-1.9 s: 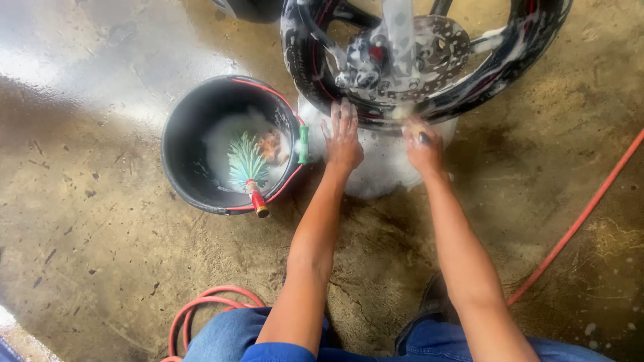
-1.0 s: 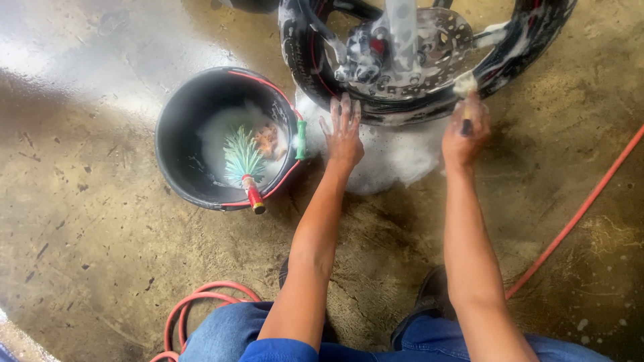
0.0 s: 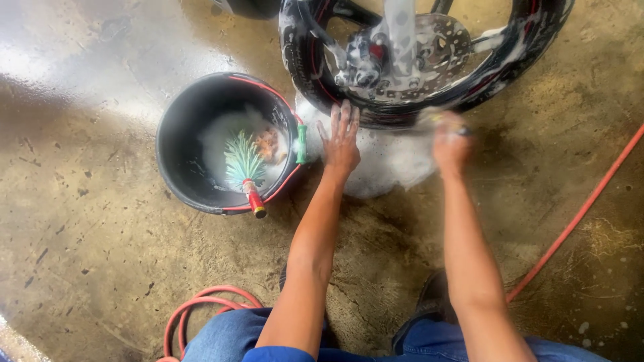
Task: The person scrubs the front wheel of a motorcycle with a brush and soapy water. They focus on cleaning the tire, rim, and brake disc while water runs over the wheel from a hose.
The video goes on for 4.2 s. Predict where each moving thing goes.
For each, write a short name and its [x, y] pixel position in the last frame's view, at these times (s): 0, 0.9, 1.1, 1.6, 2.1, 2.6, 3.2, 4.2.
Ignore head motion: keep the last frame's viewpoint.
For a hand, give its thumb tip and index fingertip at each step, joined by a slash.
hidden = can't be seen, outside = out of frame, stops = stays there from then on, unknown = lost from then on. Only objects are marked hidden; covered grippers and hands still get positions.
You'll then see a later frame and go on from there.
wooden-handled paintbrush: [446, 124] [493, 98] [427, 133] [478, 110] [530, 71] [531, 69] [542, 40] [526, 16]
left hand: [350, 143]/[356, 110] [349, 146]/[351, 108] [348, 145]/[351, 109] [347, 142]/[349, 106] [345, 143]/[349, 106] [345, 144]/[350, 105] [345, 142]/[349, 107] [355, 88]/[320, 54]
right hand: [438, 121]/[444, 114] [484, 90]/[497, 81] [415, 136]/[418, 123] [468, 105]/[479, 91] [525, 54]/[515, 51] [525, 66]/[543, 46] [537, 23]/[555, 2] outside

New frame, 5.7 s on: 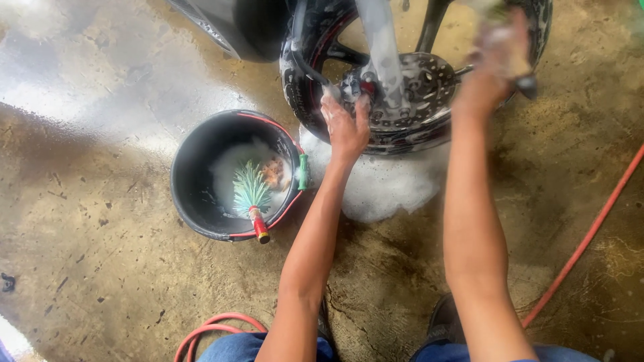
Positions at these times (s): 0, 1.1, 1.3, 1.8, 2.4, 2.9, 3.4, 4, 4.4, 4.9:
wooden-handled paintbrush: [510, 48] [512, 101] [513, 61] [517, 84] [437, 158] [505, 123] [472, 148] [553, 34] [467, 153] [510, 112]
left hand: [363, 103]/[331, 92] [367, 99]/[334, 92] [362, 105]/[330, 94] [362, 104]/[331, 94] [365, 103]/[332, 93] [366, 100]/[329, 94] [382, 115]/[338, 96] [380, 112]/[335, 94] [386, 116]/[346, 97] [379, 113]/[334, 96]
right hand: [495, 33]/[522, 10] [513, 86]/[504, 90] [504, 56]/[524, 34] [506, 82]/[520, 64] [433, 155]/[438, 150] [508, 105]/[521, 100] [460, 112]/[475, 116] [504, 27]/[534, 13] [459, 124]/[464, 143] [485, 96]/[498, 107]

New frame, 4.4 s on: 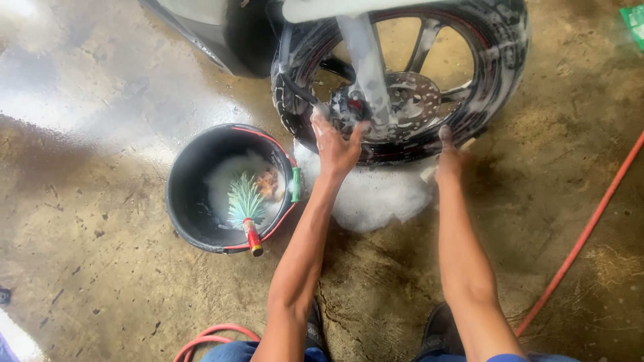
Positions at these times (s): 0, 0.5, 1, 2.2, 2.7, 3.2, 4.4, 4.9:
wooden-handled paintbrush: [451, 159] [490, 120] [496, 79] [468, 63] [473, 55] [462, 64] [501, 81] [430, 67]
black motorcycle front wheel: [397, 80] [394, 78] [373, 91] stops
left hand: [368, 127]/[329, 108] [362, 124]/[317, 108] [359, 121]/[319, 109] [368, 119]/[325, 103] [368, 120]/[320, 108] [361, 116]/[313, 98] [354, 111]/[308, 98] [351, 111]/[319, 98]
right hand: [442, 131]/[448, 149] [465, 105]/[478, 115] [516, 59]/[491, 59] [450, 62]/[446, 65] [458, 52]/[466, 38] [450, 59]/[440, 68] [495, 77]/[502, 62] [408, 50]/[410, 33]

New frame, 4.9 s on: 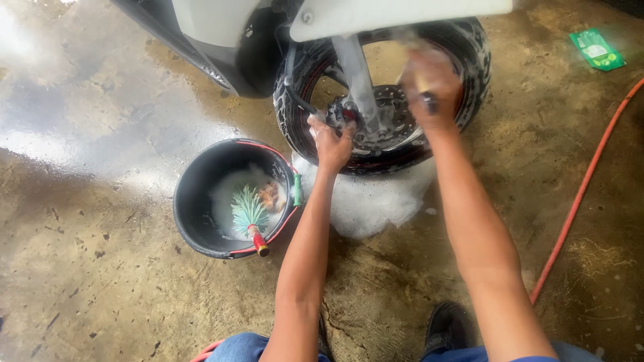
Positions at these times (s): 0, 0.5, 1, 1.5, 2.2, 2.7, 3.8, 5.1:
wooden-handled paintbrush: [421, 76] [432, 67] [457, 126] [462, 99] [443, 126] [442, 131] [430, 134] [445, 129]
left hand: [351, 125]/[322, 115] [352, 123]/[313, 120] [354, 122]/[313, 115] [353, 122]/[312, 116] [350, 123]/[313, 115] [349, 124]/[317, 112] [344, 124]/[310, 115] [343, 124]/[308, 113]
right hand: [402, 65]/[403, 50] [415, 57]/[417, 57] [455, 124]/[451, 128] [455, 100]/[456, 86] [435, 129]/[442, 114] [438, 129]/[447, 116] [418, 130]/[425, 118] [436, 124]/[445, 115]

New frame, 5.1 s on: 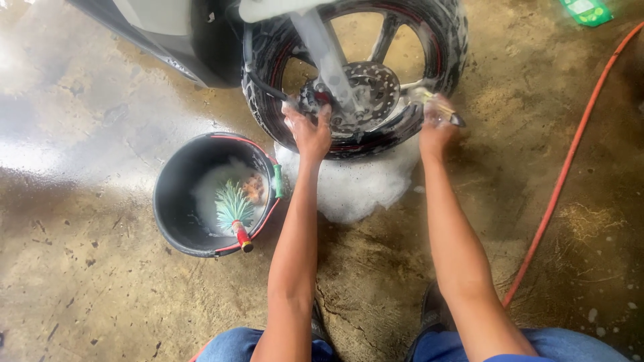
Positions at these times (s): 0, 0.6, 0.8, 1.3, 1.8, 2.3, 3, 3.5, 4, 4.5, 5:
wooden-handled paintbrush: [438, 107] [434, 108] [431, 109] [441, 110] [427, 114] [439, 112] [441, 110] [424, 110] [444, 105] [428, 107] [434, 102]
right hand: [427, 101]/[437, 91] [427, 104]/[429, 100] [423, 102]/[425, 98] [439, 102]/[438, 102] [415, 105]/[417, 102] [438, 105]/[436, 110] [442, 99]/[433, 110] [412, 104]/[408, 102] [435, 100]/[444, 93] [417, 106]/[417, 96] [430, 97]/[431, 94]

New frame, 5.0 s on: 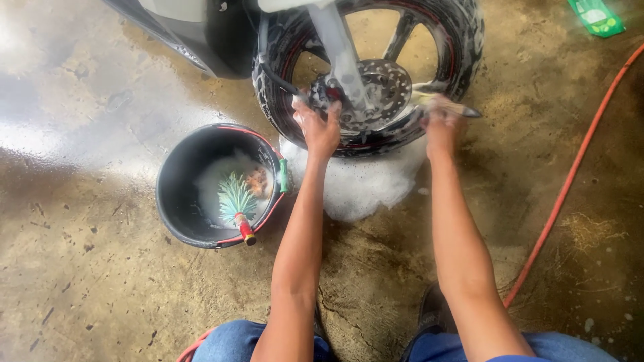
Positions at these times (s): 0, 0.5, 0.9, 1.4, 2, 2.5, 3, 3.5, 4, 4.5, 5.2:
wooden-handled paintbrush: [445, 104] [454, 110] [457, 108] [437, 111] [444, 107] [453, 98] [459, 93] [464, 98] [454, 117] [473, 79] [458, 112]
right hand: [441, 98]/[442, 95] [456, 103]/[449, 110] [457, 100]/[446, 104] [425, 105]/[427, 98] [438, 105]/[440, 97] [446, 97]/[448, 82] [449, 89]/[453, 82] [450, 88]/[447, 86] [448, 118]/[448, 106] [465, 70]/[468, 61] [454, 110]/[454, 104]

